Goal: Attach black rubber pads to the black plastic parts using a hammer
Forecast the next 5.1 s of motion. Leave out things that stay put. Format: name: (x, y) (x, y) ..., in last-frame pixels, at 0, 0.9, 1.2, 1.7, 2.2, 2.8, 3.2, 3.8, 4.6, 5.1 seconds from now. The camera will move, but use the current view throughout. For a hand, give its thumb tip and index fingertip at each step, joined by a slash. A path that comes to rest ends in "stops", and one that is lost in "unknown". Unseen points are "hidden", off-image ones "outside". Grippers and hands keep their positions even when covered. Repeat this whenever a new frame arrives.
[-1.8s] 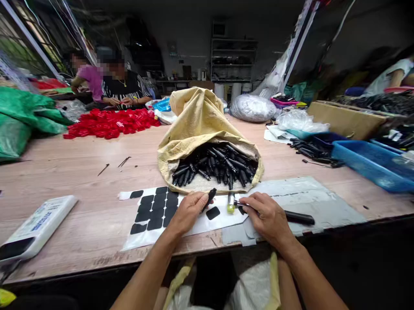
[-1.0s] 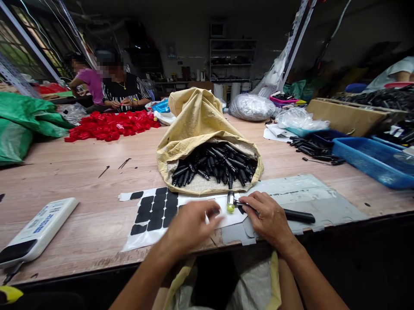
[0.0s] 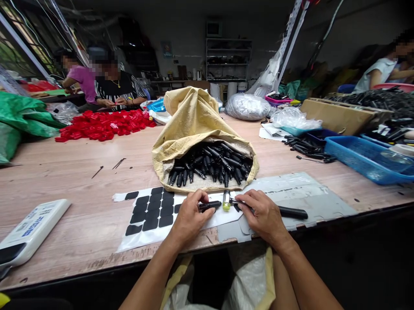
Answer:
small mallet with yellow tip and black handle: (232, 201) (211, 201) (215, 197) (228, 199) (230, 201) (231, 201) (231, 202) (232, 201) (229, 199) (208, 200)
black plastic part: hidden hidden hidden hidden hidden hidden hidden (180, 175) (202, 213) (201, 213)
left hand: (212, 208)/(210, 203) (209, 212)/(212, 209) (210, 212)/(214, 207) (206, 199)/(207, 212) (206, 197)/(203, 212) (216, 292)/(217, 287) (195, 192)/(197, 195) (184, 181)/(183, 176) (203, 217)/(203, 211) (204, 216)/(204, 212)
right hand: (242, 203)/(236, 199) (232, 211)/(218, 201) (235, 209)/(223, 197) (244, 203)/(236, 198) (244, 204)/(238, 199) (244, 204)/(239, 200) (244, 204)/(239, 200) (244, 204)/(239, 200) (244, 203)/(236, 196) (228, 207)/(216, 197)

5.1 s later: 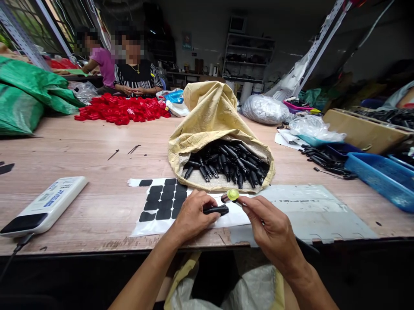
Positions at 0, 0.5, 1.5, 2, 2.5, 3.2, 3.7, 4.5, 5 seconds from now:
small mallet with yellow tip and black handle: (237, 200) (227, 205) (274, 214) stops
right hand: (248, 209)/(237, 197) (246, 215)/(230, 203) (228, 211)/(228, 203) (224, 209)/(225, 213) (228, 212)/(226, 207) (221, 213)/(225, 214) stops

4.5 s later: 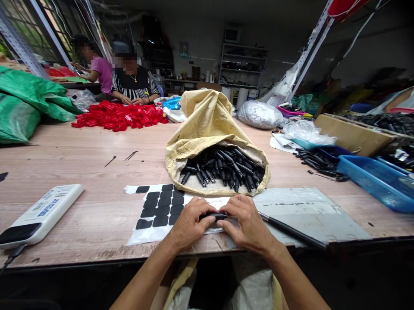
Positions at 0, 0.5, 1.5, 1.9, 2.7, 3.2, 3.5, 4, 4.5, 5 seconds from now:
small mallet with yellow tip and black handle: (267, 218) (267, 218) (267, 218) (267, 218) (249, 208) (249, 207) (248, 207) (251, 201) (230, 208) (238, 209)
black plastic part: hidden hidden hidden hidden hidden (188, 174) (204, 182) (221, 212) stops
left hand: (213, 218)/(220, 215) (213, 219)/(220, 216) (215, 215)/(220, 220) (216, 215)/(220, 218) outside/(229, 306) (189, 178)/(185, 180) (207, 186)/(204, 185) (222, 217)/(221, 212) stops
right hand: (220, 222)/(220, 215) (220, 220)/(220, 218) (219, 222)/(222, 223) (227, 222)/(228, 211) (254, 213)/(253, 209) (254, 213)/(253, 209) (255, 213)/(253, 208) (260, 209)/(254, 203) (246, 222)/(231, 207) (251, 220)/(239, 206)

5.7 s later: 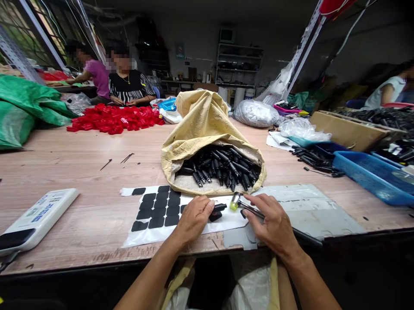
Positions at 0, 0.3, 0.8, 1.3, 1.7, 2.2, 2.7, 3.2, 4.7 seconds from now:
small mallet with yellow tip and black handle: (243, 205) (266, 217) (266, 217) (241, 204) (242, 205) (242, 204) (243, 204) (242, 205) (249, 203)
black plastic part: (217, 208) (218, 213) (218, 215) (220, 217) (237, 292) hidden hidden hidden hidden
black plastic part: hidden hidden hidden hidden hidden hidden (195, 177) (217, 211) (218, 208)
left hand: (214, 200)/(211, 216) (215, 203)/(211, 220) (216, 206)/(208, 221) (219, 209)/(211, 224) (232, 300)/(232, 292) (227, 226)/(224, 231) (198, 178)/(192, 185) (218, 215)/(217, 212) (216, 206)/(216, 214)
right hand: (246, 210)/(242, 197) (222, 218)/(222, 211) (219, 217)/(228, 224) (243, 206)/(245, 198) (245, 208)/(247, 205) (246, 208)/(247, 205) (246, 207)/(247, 206) (248, 208)/(245, 205) (258, 207)/(251, 201)

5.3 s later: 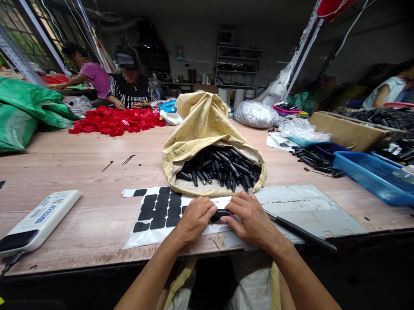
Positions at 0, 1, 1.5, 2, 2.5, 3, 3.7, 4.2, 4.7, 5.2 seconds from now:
small mallet with yellow tip and black handle: (272, 216) (252, 205) (251, 204) (252, 204) (254, 204) (253, 204) (237, 207) (232, 203) (244, 204) (264, 217)
black plastic part: (221, 213) (222, 216) (245, 301) hidden hidden hidden hidden hidden hidden hidden
black plastic part: hidden hidden hidden hidden (195, 174) (218, 210) (217, 212) (218, 212) (216, 209) (219, 208)
left hand: (218, 206)/(212, 218) (219, 209)/(217, 219) outside/(239, 298) (242, 286)/(237, 285) (198, 179)/(193, 181) (215, 215)/(215, 211) (218, 216)/(219, 212) (218, 216)/(219, 213) (215, 210)/(218, 209) (216, 210)/(218, 208)
right hand: (222, 218)/(228, 215) (254, 207)/(252, 203) (253, 206)/(252, 205) (253, 206)/(252, 205) (253, 206)/(252, 205) (254, 208)/(252, 204) (243, 211)/(236, 203) (240, 211)/(232, 202) (252, 206)/(247, 201) (223, 216)/(228, 212)

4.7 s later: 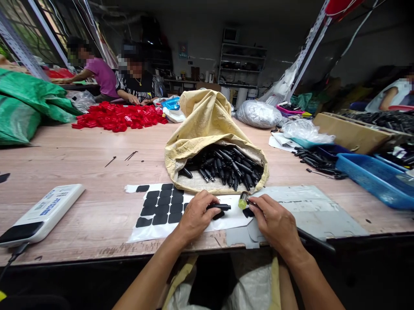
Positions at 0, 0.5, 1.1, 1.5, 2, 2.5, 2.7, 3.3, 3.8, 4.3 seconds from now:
small mallet with yellow tip and black handle: (248, 202) (271, 215) (271, 215) (271, 215) (252, 202) (251, 203) (253, 203) (256, 203) (256, 204) (241, 197)
black plastic part: (219, 207) (222, 206) (220, 207) (221, 208) (241, 283) hidden hidden hidden hidden hidden
black plastic part: (186, 173) (186, 173) (186, 173) (186, 173) (186, 173) (186, 173) (189, 172) (197, 170) (221, 207) (218, 210)
left hand: (218, 208)/(220, 206) (218, 208)/(221, 206) (213, 210)/(219, 208) (216, 210)/(220, 209) (236, 287)/(234, 284) (242, 271)/(242, 267) (203, 177)/(202, 177) (201, 176)/(208, 165) (224, 214)/(223, 205) (219, 215)/(220, 210)
right hand: (255, 205)/(250, 200) (226, 214)/(231, 210) (226, 209)/(230, 216) (234, 212)/(236, 202) (257, 209)/(257, 205) (257, 209)/(258, 205) (258, 209)/(257, 205) (258, 209)/(257, 205) (259, 209)/(257, 203) (252, 209)/(244, 198)

